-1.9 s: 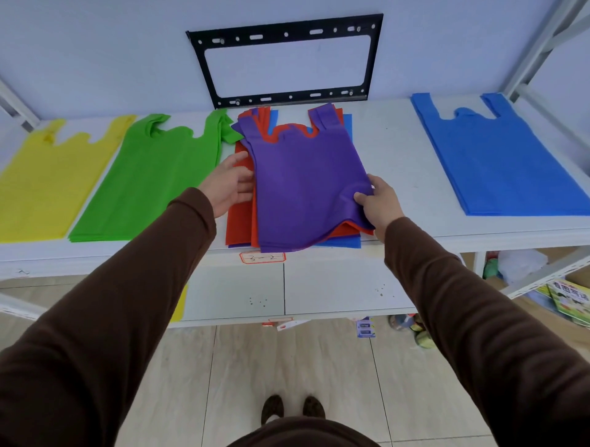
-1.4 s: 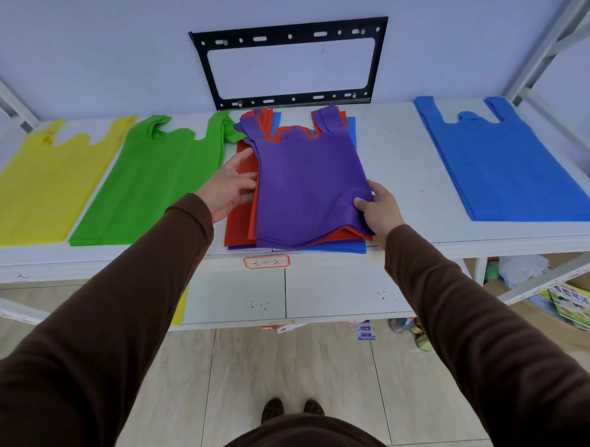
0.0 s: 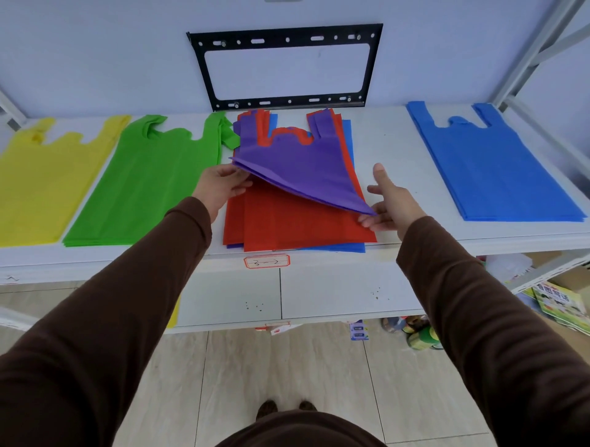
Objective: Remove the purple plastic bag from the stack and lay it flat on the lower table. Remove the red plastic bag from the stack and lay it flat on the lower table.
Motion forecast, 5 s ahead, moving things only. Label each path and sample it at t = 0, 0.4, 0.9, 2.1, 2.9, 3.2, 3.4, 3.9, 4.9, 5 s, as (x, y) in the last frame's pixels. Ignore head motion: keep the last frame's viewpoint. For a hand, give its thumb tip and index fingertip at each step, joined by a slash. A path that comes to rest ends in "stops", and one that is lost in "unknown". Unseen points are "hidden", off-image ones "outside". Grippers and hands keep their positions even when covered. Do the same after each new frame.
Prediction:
purple bag: (301, 168) (299, 193) (290, 198) (197, 313) (224, 282) (230, 292) stops
red bag: (293, 219) (293, 219) (293, 219) (293, 219) (293, 219) (293, 219) (293, 219) (293, 219) (292, 187) (294, 187)
left hand: (249, 176)/(252, 171) (250, 168)/(241, 159) (243, 185)/(237, 140) (175, 293)/(181, 267) (206, 277)/(205, 262) (206, 281)/(205, 270) (204, 290)/(208, 281) (220, 296)/(233, 284) (246, 192)/(236, 172) (248, 187)/(237, 172)
right hand: (366, 174)/(357, 191) (348, 208)/(341, 186) (348, 214)/(342, 193) (246, 317)/(248, 284) (259, 296)/(262, 281) (260, 297)/(266, 286) (261, 303)/(264, 291) (302, 301)/(297, 287) (336, 207)/(341, 190) (337, 203)/(341, 189)

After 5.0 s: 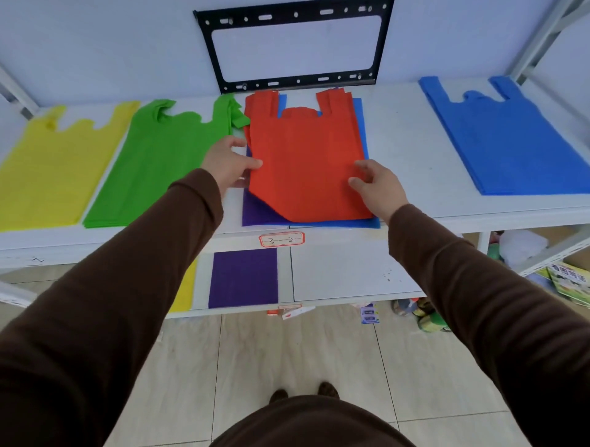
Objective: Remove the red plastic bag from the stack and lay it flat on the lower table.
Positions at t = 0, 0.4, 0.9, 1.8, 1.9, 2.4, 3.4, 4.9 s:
red bag: (306, 164) (309, 143) (303, 119) (298, 144) (298, 147) (307, 151) (316, 177) (349, 325)
left hand: (261, 165)/(249, 151) (258, 149)/(266, 151) (268, 129)/(272, 149) (262, 152)/(258, 148) (257, 147)/(246, 144) (275, 169)/(283, 164) (269, 167)/(255, 131) (312, 308)/(303, 276)
right hand: (351, 178)/(354, 165) (394, 155)/(382, 164) (298, 141)/(302, 152) (302, 148)/(296, 157) (306, 145)/(297, 154) (373, 143)/(357, 160) (358, 186)/(355, 161) (388, 336)/(388, 301)

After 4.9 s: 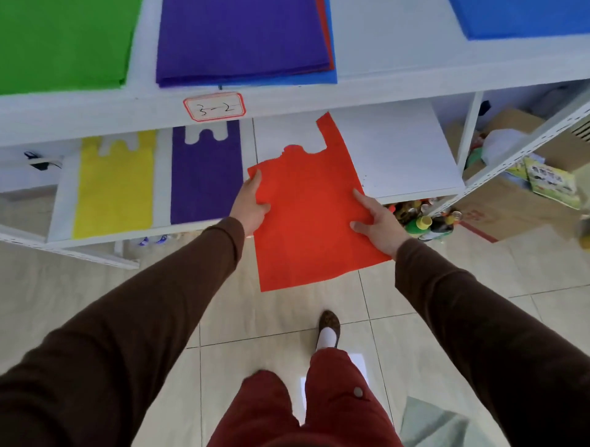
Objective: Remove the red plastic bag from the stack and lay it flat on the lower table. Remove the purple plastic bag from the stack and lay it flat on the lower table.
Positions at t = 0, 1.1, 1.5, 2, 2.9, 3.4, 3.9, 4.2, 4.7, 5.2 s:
red bag: (309, 217) (300, 163) (290, 166) stops
purple bag: (242, 32) (242, 32) (242, 32) (242, 32) (242, 32) (242, 32) (242, 15) outside outside outside
left hand: (270, 204)/(259, 171) (268, 162)/(264, 146) (276, 176)/(277, 169) (227, 141)/(238, 122) (202, 25)/(203, 9) (202, 20)/(202, 3) (197, 11)/outside outside outside outside
right hand: (351, 227)/(353, 192) (333, 171)/(334, 158) (346, 180)/(341, 168) (324, 142)/(310, 122) (287, 21)/outside outside (290, 1)/outside outside outside outside

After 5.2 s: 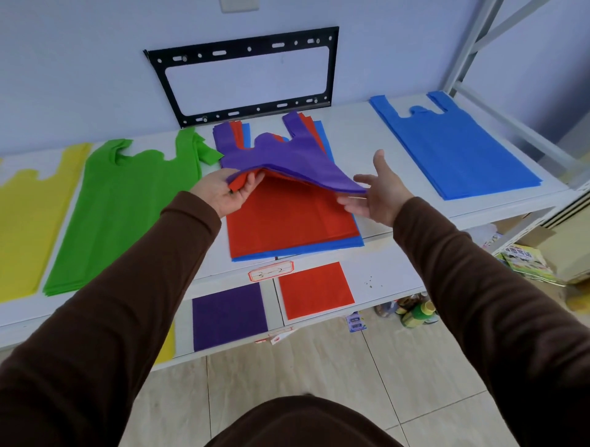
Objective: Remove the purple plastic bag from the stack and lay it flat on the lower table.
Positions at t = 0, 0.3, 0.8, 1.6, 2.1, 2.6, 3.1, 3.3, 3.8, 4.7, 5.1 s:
purple bag: (286, 160) (282, 174) (286, 174) (282, 165) (288, 190) (273, 179) outside outside (177, 413) (214, 315) (228, 311)
left hand: (249, 175)/(257, 169) (257, 166)/(235, 161) (253, 174)/(248, 173) (253, 191)/(260, 184) (252, 184)/(242, 164) (228, 159)/(221, 113) (93, 377)/(72, 313) outside/(91, 397) (172, 381)/(165, 341) (199, 299)/(194, 283) (198, 305)/(192, 290)
right hand: (370, 150)/(349, 181) (290, 197)/(292, 163) (286, 191)/(274, 204) (378, 159)/(360, 182) (335, 207)/(332, 175) (322, 194)/(313, 160) (229, 423)/(222, 362) outside/(220, 428) (251, 394)/(245, 354) (254, 306)/(253, 287) (255, 309)/(256, 295)

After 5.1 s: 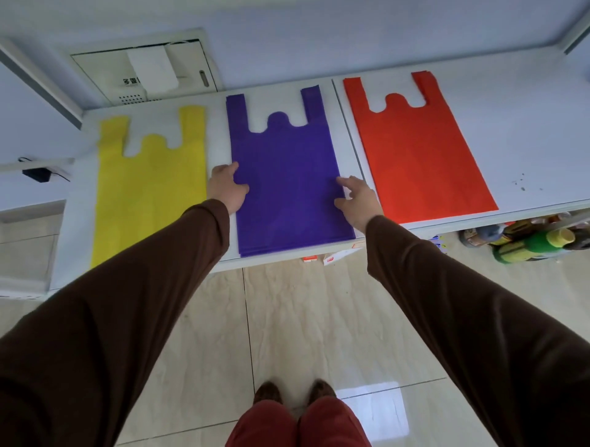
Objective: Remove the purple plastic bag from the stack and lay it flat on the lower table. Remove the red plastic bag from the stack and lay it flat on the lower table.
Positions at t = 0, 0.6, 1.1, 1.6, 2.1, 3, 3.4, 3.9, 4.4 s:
left hand: (247, 188)/(237, 166) (371, 172)/(399, 98) unknown
right hand: (339, 201)/(338, 181) outside/(552, 159) unknown

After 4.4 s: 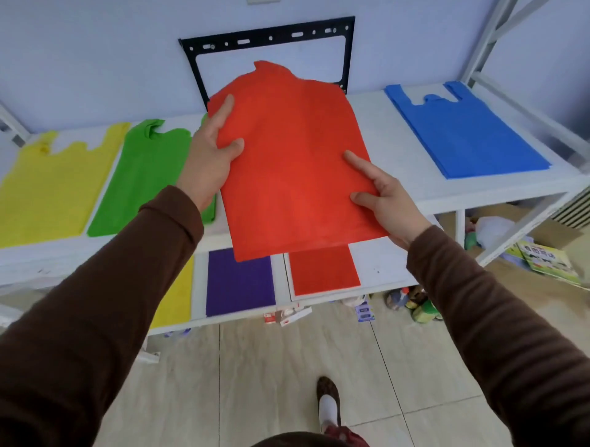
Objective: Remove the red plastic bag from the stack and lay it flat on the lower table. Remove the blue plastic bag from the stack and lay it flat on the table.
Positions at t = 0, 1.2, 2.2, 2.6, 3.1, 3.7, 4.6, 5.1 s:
red bag: (293, 166) (338, 257) (326, 263) stops
blue bag: (306, 206) (306, 206) (306, 206) (306, 206) (306, 206) (306, 206) (322, 130) outside
left hand: (241, 150)/(231, 106) (307, 250)/(300, 229) (299, 259)/(289, 246) (301, 276)/(300, 262) (264, 247)/(269, 223) (262, 154)/(248, 141) (296, 119)/(292, 102) (414, 14)/outside
right hand: (355, 204)/(347, 162) (374, 266)/(367, 238) (353, 268)/(352, 255) (366, 294)/(360, 283) (338, 253)/(331, 237) (341, 182)/(361, 172) (365, 135)/(375, 102) (528, 26)/outside

